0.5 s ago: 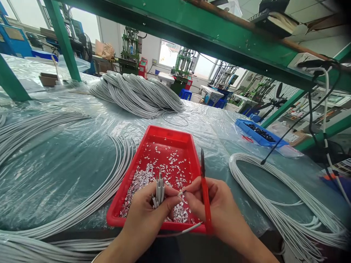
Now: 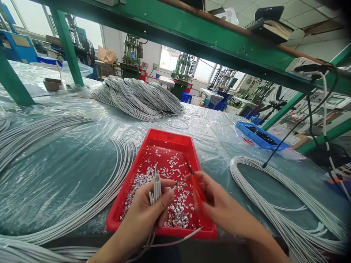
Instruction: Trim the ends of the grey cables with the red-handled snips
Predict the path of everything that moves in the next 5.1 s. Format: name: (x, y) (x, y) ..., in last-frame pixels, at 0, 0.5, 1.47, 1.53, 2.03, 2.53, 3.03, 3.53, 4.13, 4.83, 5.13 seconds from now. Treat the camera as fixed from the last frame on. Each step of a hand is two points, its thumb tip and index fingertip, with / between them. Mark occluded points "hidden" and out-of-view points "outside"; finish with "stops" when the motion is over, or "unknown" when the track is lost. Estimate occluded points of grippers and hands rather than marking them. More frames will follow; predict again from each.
red-handled snips: (197, 188) (202, 212) (210, 200) (209, 201) (225, 227) (201, 254) (206, 252) (198, 251) (198, 213) (196, 184) (187, 188)
bunch of grey cables: (156, 193) (161, 195) (157, 208) (156, 207) (156, 230) (148, 226) (150, 227) (154, 218) (150, 220) (148, 205) (147, 198)
left hand: (174, 188)/(174, 185) (178, 189)/(176, 190) (171, 216)/(166, 218) (169, 212)/(164, 220) outside/(162, 253) (172, 228)/(173, 220) (175, 230)/(179, 222) (173, 228)/(171, 244) (178, 234)/(178, 246) (170, 208)/(165, 207) (166, 197)/(165, 193)
right hand: (191, 203)/(184, 183) (204, 231)/(193, 196) (198, 213)/(194, 190) (197, 214)/(194, 189) (208, 235)/(211, 209) outside/(192, 235) outside/(192, 232) outside/(188, 242) (180, 217)/(187, 233) (175, 187)/(180, 193) (182, 198)/(178, 179)

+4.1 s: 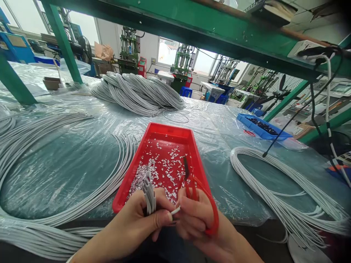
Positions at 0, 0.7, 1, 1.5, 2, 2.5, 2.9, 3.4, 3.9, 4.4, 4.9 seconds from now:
red-handled snips: (195, 194) (194, 169) (185, 174) (188, 196) (197, 190) (199, 198) (189, 207) (189, 208) (181, 186) (184, 184) (185, 176)
bunch of grey cables: (150, 200) (148, 188) (148, 183) (150, 182) (151, 183) (147, 182) (146, 183) (144, 183) (144, 186) (149, 182) (150, 181)
left hand: (176, 211)/(177, 221) (169, 189)/(164, 190) (165, 181)/(165, 179) (167, 182)/(164, 180) (168, 184)/(165, 184) (160, 186)/(161, 182) (165, 189)/(160, 191) (162, 191)/(159, 196) (161, 189)/(163, 200) (171, 190)/(161, 197) (167, 185)/(166, 199)
right hand: (178, 196)/(185, 211) (173, 173)/(179, 179) (181, 183)/(177, 167) (190, 213)/(183, 185) (197, 200)/(187, 180) (199, 230)/(191, 185) (194, 227)/(184, 199) (196, 221)/(182, 200) (161, 201)/(167, 194) (163, 196)/(172, 192) (163, 182)/(170, 184)

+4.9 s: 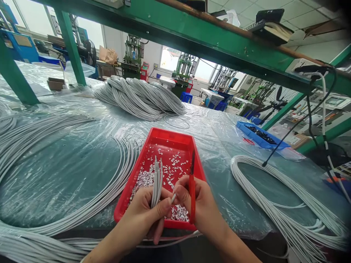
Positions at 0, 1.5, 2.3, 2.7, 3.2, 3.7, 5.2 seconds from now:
red-handled snips: (192, 187) (182, 184) (184, 169) (190, 201) (194, 205) (196, 203) (200, 212)
bunch of grey cables: (157, 190) (157, 193) (154, 180) (157, 179) (159, 179) (158, 179) (163, 186)
left hand: (174, 195)/(171, 209) (178, 203)/(167, 205) (171, 180)/(170, 182) (172, 181)/(168, 183) (174, 184)/(170, 186) (175, 182)/(170, 185) (181, 194)/(178, 194)
right hand: (170, 192)/(176, 194) (174, 184)/(169, 201) (180, 178)/(178, 170) (192, 219)/(185, 188) (198, 227)/(186, 194) (195, 211)/(185, 193) (207, 224)/(194, 202)

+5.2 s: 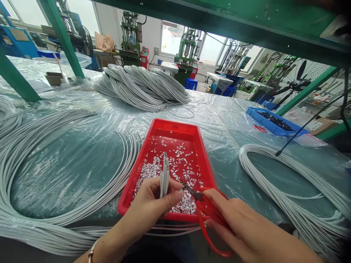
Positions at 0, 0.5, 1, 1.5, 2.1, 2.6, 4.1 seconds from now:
red-handled snips: (206, 207) (223, 182) (224, 212) (217, 224) (211, 223) (209, 195) (194, 186)
bunch of grey cables: (165, 183) (167, 190) (163, 196) (163, 203) (160, 198) (157, 201) (156, 171)
left hand: (184, 191)/(181, 190) (178, 186)/(183, 203) (174, 193)/(175, 202) (188, 207)/(188, 195) (184, 201)/(183, 213) (181, 207)/(183, 216) (173, 166)/(171, 169)
right hand: (213, 221)/(199, 196) (210, 181)/(212, 180) (228, 234)/(210, 188) (227, 259)/(211, 206) (222, 245)/(203, 216) (182, 204)/(192, 210) (198, 205)/(189, 180)

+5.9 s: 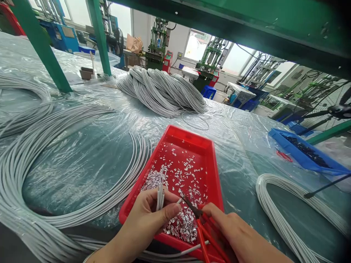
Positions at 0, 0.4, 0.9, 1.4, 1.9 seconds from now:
red-handled snips: (203, 225) (201, 228) (214, 220) (196, 189) (205, 189)
left hand: (182, 202)/(176, 204) (183, 206)/(173, 203) (176, 203)/(171, 217) (187, 211)/(180, 220) (190, 207)/(175, 208)
right hand: (200, 250)/(195, 209) (205, 247)/(194, 225) (213, 219)/(207, 204) (180, 206)/(188, 208) (186, 187)/(190, 199)

